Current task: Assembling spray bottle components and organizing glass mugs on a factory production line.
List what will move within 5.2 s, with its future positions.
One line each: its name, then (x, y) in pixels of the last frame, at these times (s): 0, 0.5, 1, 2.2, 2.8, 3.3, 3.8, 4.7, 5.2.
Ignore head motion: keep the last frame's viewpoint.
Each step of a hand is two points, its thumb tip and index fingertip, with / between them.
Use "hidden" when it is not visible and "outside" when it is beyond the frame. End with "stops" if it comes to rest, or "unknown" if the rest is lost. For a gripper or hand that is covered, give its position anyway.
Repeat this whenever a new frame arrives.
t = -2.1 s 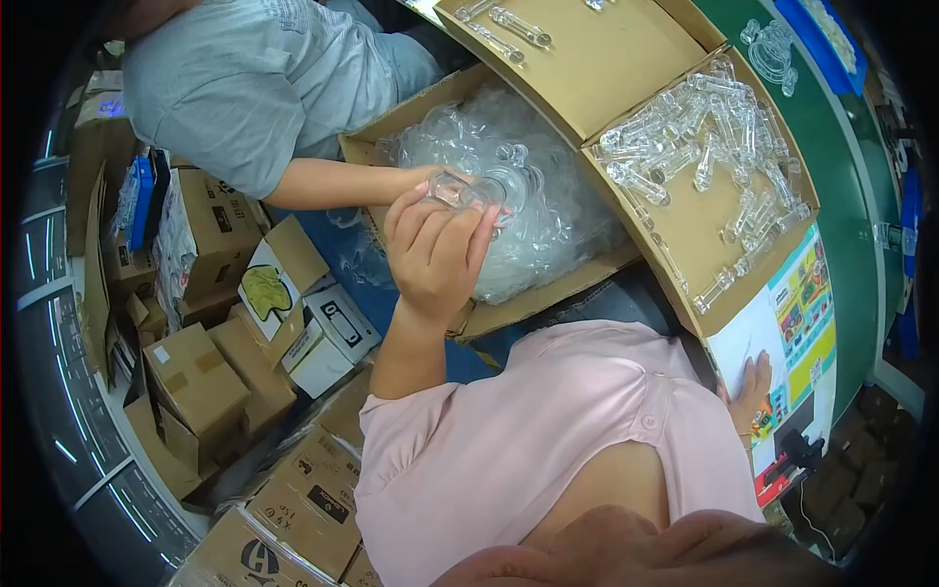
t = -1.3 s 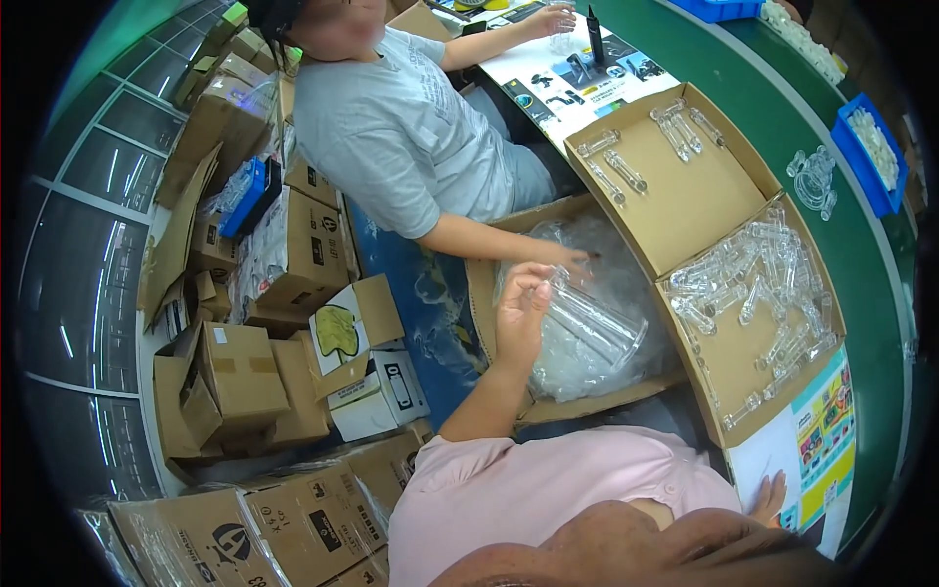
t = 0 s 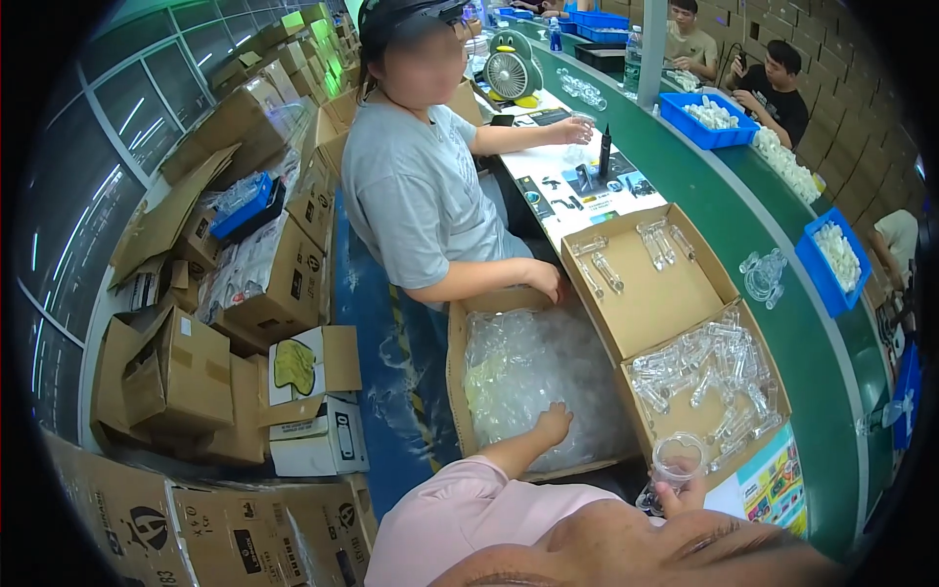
clear plastic funnel-shaped part with legs: (673, 467) (685, 456) (685, 456) (687, 456) (672, 452) (678, 418) (692, 387) (658, 409) (648, 385)
clear plastic body with two arms: hidden hidden hidden hidden (540, 388) (587, 372) (628, 389) (623, 381) (603, 384)
left hand: (565, 423)/(569, 416) (528, 371)/(524, 367) (561, 406)/(547, 379) (574, 427)/(587, 425) (537, 412)/(518, 361) (572, 413)/(555, 345) (612, 423)/(606, 365) (613, 421)/(611, 366) (612, 408)/(603, 352)
right hand: (657, 485)/(665, 470) (667, 471)/(676, 452) (669, 469)/(677, 453) (675, 469)/(679, 451) (666, 463)/(666, 445) (667, 443)/(678, 407) (646, 401)/(695, 373) (623, 444)/(654, 390) (631, 396)/(650, 339)

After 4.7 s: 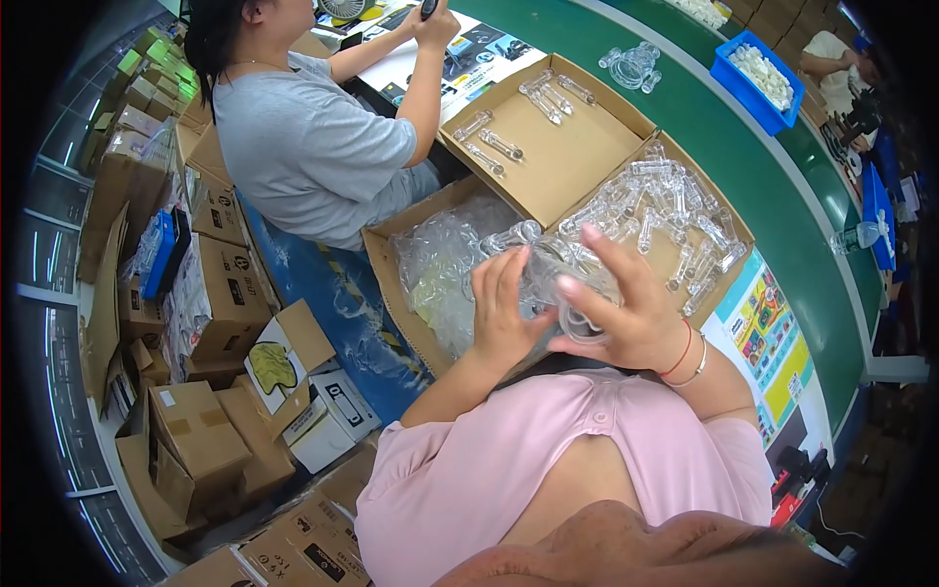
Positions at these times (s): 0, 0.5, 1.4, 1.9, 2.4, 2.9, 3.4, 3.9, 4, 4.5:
clear plastic funnel-shaped part with legs: (581, 293) (568, 264) (477, 183) (510, 191) (459, 82) outside (525, 11) (496, 39) (515, 43) (515, 43)
clear plastic body with two arms: (537, 267) (509, 283) (451, 221) (512, 217) (497, 134) (516, 10) (532, 40) (497, 58) (517, 64) (517, 64)
left hand: (555, 304)/(524, 251) (549, 291)/(512, 237) (493, 221)/(447, 165) (510, 216)/(465, 160) (490, 139)/(426, 89) (507, 21)/outside (520, 47)/(489, 10) (485, 60)/(472, 55) (481, 57)/(475, 59) (577, 220)/(579, 217)
right hand: (565, 334)/(568, 273) (555, 279)/(549, 214) (481, 202)/(455, 134) (505, 206)/(498, 107) (752, 223)/(780, 167) (704, 405)/(730, 389) (699, 405)/(719, 390) (699, 407)/(717, 390) (699, 408)/(717, 391) (690, 398)/(711, 383)

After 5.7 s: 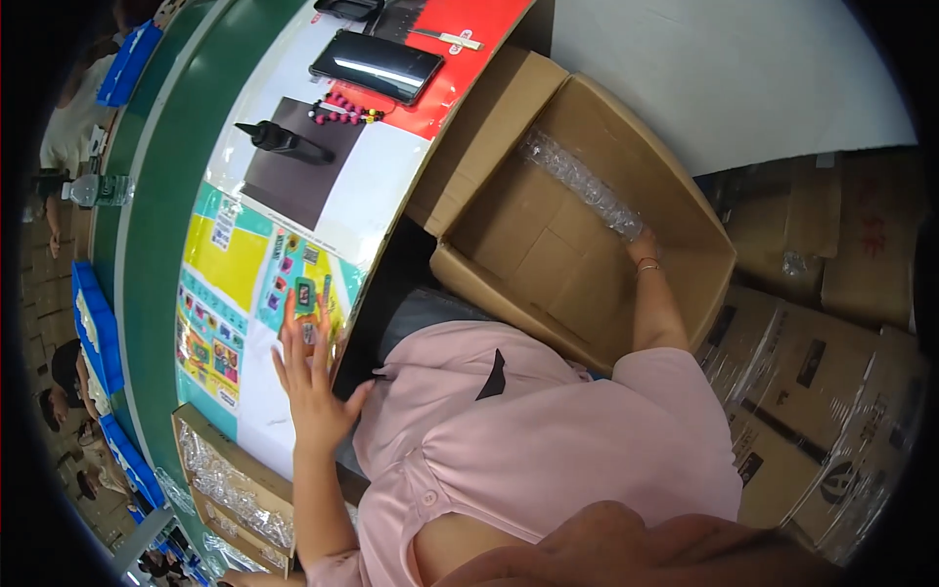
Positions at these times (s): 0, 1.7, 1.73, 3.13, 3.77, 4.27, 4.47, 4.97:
clear flared cup body: hidden hidden hidden hidden hidden (155, 321) (163, 328) (171, 354)
clear flared cup body: hidden hidden hidden hidden (93, 488) (103, 504) hidden hidden
clear flared cup body: hidden hidden hidden (154, 542) (150, 450) (154, 463) (143, 483) (144, 485)
clear flared cup body: hidden hidden hidden (197, 471) (213, 397) (214, 406) (200, 421) (206, 427)
clear plastic bag: hidden hidden hidden hidden hidden (152, 292) (155, 300) (75, 338)
clear plastic bag: hidden hidden hidden hidden (90, 464) (101, 484) (104, 510) (102, 511)
left hand: (356, 381)/(319, 333) (466, 299)/(474, 258) (463, 303)/(472, 261) unknown
right hand: (622, 241)/(641, 224) (567, 135)/(558, 139) (561, 133)/(552, 138) (210, 352)/(177, 347) unknown

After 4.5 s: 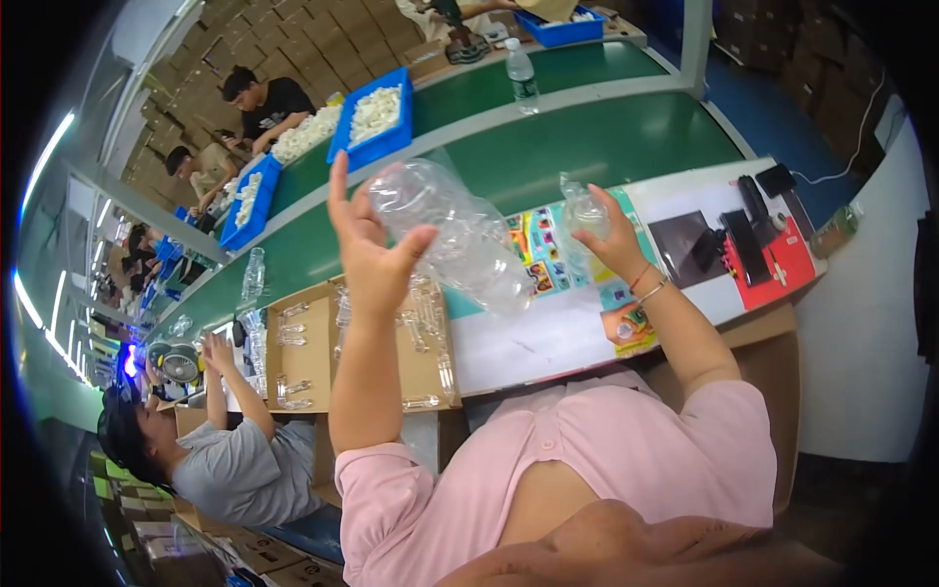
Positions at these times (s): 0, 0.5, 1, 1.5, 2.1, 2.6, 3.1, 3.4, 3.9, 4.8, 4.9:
clear flared cup body: (418, 205) (438, 206) (423, 215) (423, 215) (413, 210) (455, 124) (537, 233) (545, 247) (536, 247) (534, 239) (534, 239)
clear flared cup body: (469, 252) (478, 256) (466, 260) (466, 260) (466, 260) (466, 260) (466, 260) (466, 260) (465, 264) (444, 285) (386, 271)
clear flared cup body: (502, 286) (504, 294) (504, 294) (504, 294) (504, 294) (504, 294) (504, 294) (504, 294) (504, 294) (503, 305) (500, 311)
clear plastic bag: (581, 208) (604, 163) (629, 136) hidden hidden hidden hidden hidden hidden hidden hidden
clear plastic bag: (423, 198) (434, 197) (309, 198) (245, 355) hidden hidden hidden hidden hidden hidden hidden
clear plastic bag: hidden hidden hidden hidden (421, 281) (421, 281) (357, 242) (349, 333) (400, 366) stops
left hand: (442, 230)/(346, 155) (424, 186)/(420, 166) (173, 130)/(185, 113) (204, 401)/(187, 392) (364, 440)/(342, 426) (461, 271)/(414, 215) (334, 186)/(332, 190) (357, 227)/(348, 191) (471, 287)/(465, 226) (457, 315)/(436, 237) (408, 302)/(372, 219)
right hand: (581, 227)/(591, 191) (647, 109)/(624, 92) outside (437, 107)/(415, 51) (423, 234)/(388, 140) outside (555, 192)/(520, 197) (560, 212)/(540, 219) (535, 241)/(508, 212) (502, 331)/(505, 265) (509, 335)/(508, 284)

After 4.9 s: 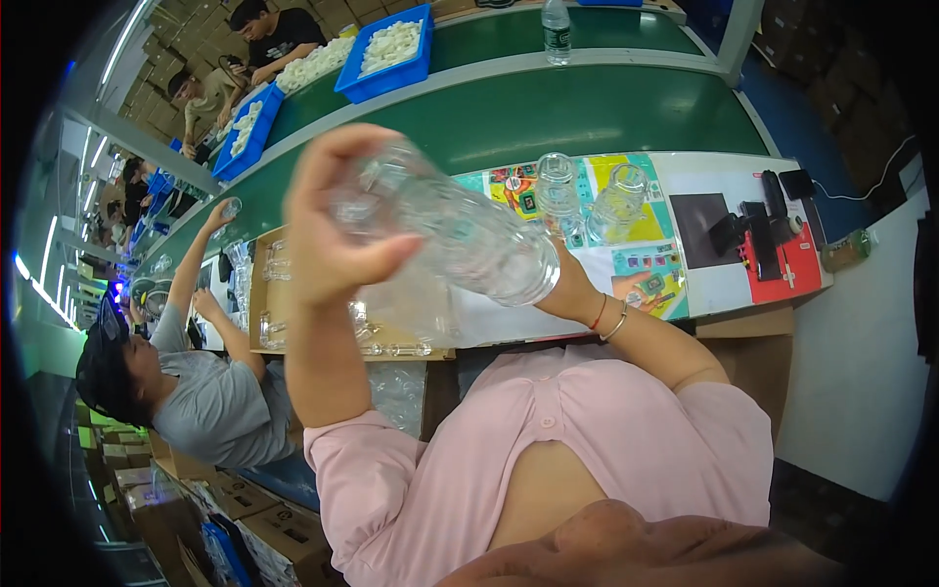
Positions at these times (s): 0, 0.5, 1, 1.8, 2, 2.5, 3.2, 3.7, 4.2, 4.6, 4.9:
clear flared cup body: (403, 198) (469, 186) (476, 198) stops
clear flared cup body: (506, 261) (554, 266) (542, 263) (561, 272) (560, 271) (547, 251) (536, 256) stops
clear plastic bag: (506, 261) (551, 259) (525, 266) (386, 419) hidden hidden hidden hidden hidden hidden hidden
left hand: (426, 237)/(390, 137) (473, 187)/(454, 141) (525, 271)/(510, 189) (406, 432)/(398, 424) (421, 437)/(414, 429) (399, 408)/(386, 392) (418, 335)/(414, 328) (431, 337)/(428, 326) (421, 338)/(413, 326) (311, 343)/(304, 340) (291, 341)/(286, 338)
right hand: (514, 288)/(520, 233) (555, 290)/(562, 235) (561, 256)/(559, 234) (555, 309)/(581, 231) (556, 312)/(585, 240) (542, 285)/(562, 231) (697, 566)/(698, 582) (651, 536)/(656, 555) (563, 481)/(596, 494) (611, 494)/(638, 494) (649, 480)/(644, 479)

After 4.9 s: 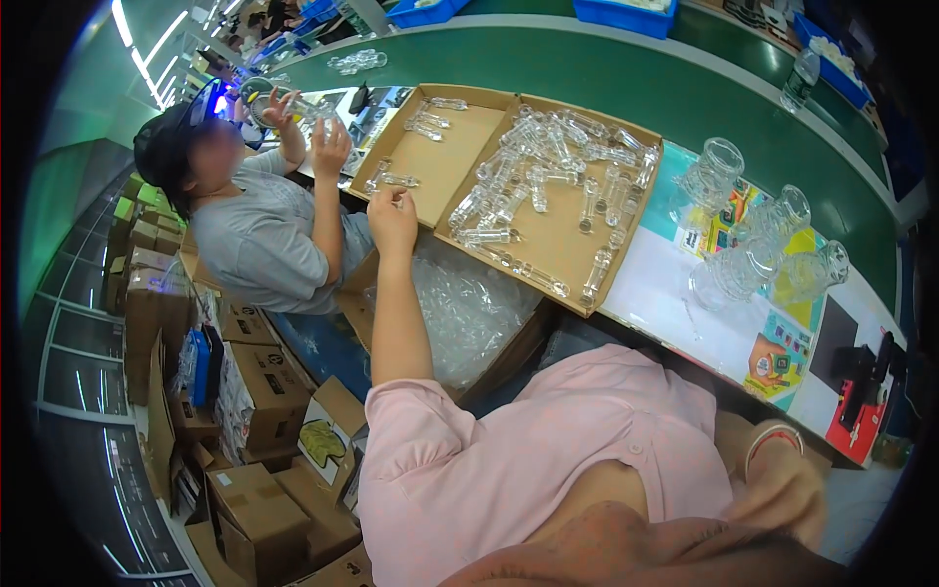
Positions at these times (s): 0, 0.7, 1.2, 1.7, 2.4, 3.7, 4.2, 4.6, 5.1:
small clear plastic arm piece: (381, 191) (408, 159) (635, 308) (710, 345) (729, 369) (731, 366) (723, 370) (718, 378) (703, 409)
black glue bottle: (851, 364) (851, 364) (853, 367) (819, 423) (831, 441) (813, 438) (809, 464) (794, 483) (784, 496)
left hand: (409, 199)/(405, 193) (408, 141)/(403, 136) (628, 331)/(634, 289) (690, 364)/(708, 335) (704, 386)/(711, 358) (700, 391)/(702, 362) (694, 391)/(709, 368) (697, 393)/(714, 367) (693, 418)/(704, 374)
right hand: (763, 554)/(762, 551) (849, 432)/(856, 432) (837, 359)/(852, 364) (791, 433)/(821, 402) (841, 437)/(844, 374) (809, 437)/(821, 389) (784, 462)/(815, 420) (751, 504)/(793, 463) (733, 533)/(786, 497)

